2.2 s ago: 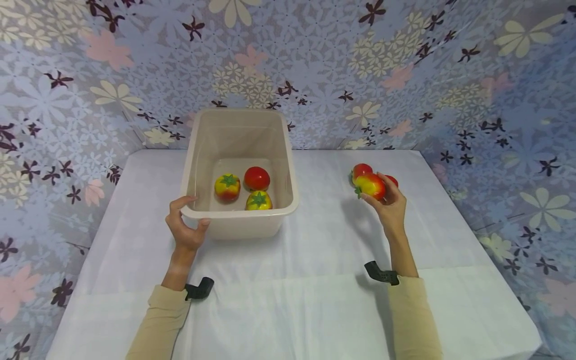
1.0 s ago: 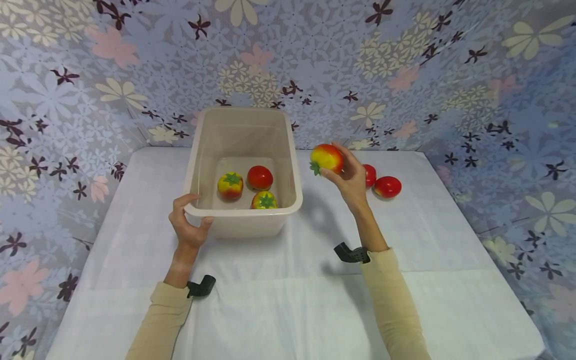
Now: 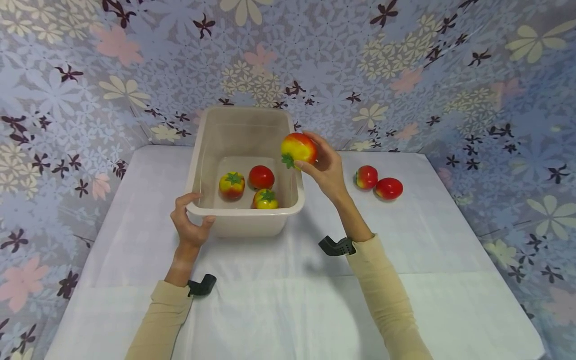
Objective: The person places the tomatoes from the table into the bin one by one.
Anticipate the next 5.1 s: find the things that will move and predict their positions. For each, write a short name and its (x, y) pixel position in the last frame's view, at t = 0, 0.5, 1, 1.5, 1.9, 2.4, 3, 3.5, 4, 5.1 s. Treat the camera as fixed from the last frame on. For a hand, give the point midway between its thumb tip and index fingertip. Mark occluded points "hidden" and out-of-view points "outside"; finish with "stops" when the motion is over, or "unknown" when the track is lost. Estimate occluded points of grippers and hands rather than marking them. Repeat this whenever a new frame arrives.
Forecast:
red and yellow tomato: (299, 151) (289, 153) (286, 156) (270, 198) stops
right hand: (309, 149) (299, 152) (296, 154) (296, 155) (312, 157) (340, 157) (355, 161) (364, 165) (368, 167) (366, 173)

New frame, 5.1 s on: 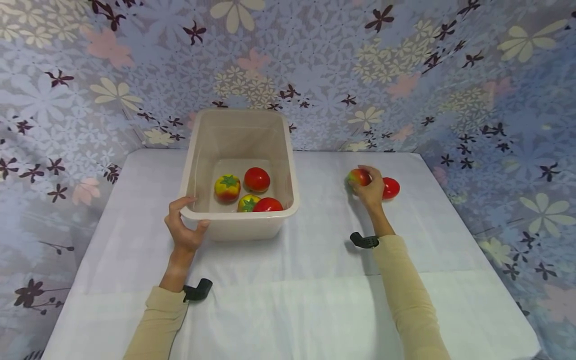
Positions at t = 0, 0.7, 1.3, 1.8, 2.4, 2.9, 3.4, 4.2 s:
red and yellow tomato: (358, 180) (339, 170) (318, 152) (298, 129) (275, 140) (274, 146) (269, 143) (264, 184)
left hand: (209, 210) (207, 209) (206, 209) (203, 196) stops
right hand: (362, 174) (346, 166) (328, 148) (311, 133) (286, 140) (283, 145) (278, 143) (280, 148)

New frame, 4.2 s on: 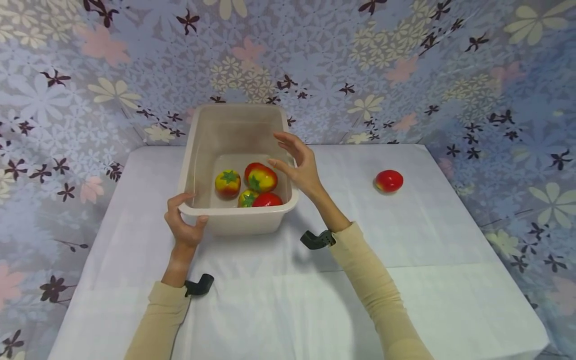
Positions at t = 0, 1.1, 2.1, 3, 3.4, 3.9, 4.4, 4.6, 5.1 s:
red tomato: (389, 181) (389, 181) (389, 181) (389, 181) (389, 181) (391, 183) (391, 182) (391, 178) (378, 172)
right hand: (282, 149) (309, 150) (371, 152) (403, 168) (400, 176) (397, 179) (400, 178) (398, 175) (387, 169)

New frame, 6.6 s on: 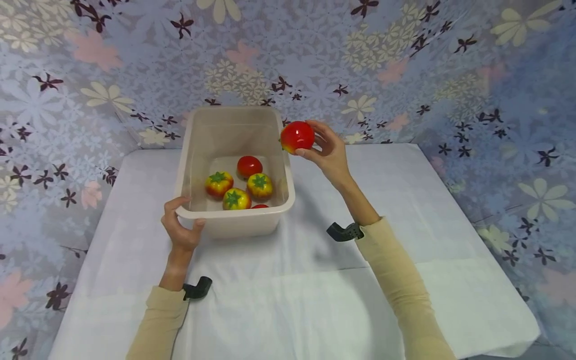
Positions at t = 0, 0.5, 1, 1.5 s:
red tomato: (297, 138) (262, 148) (261, 180) (261, 180)
right hand: (310, 137) (275, 147) (277, 149) (299, 153)

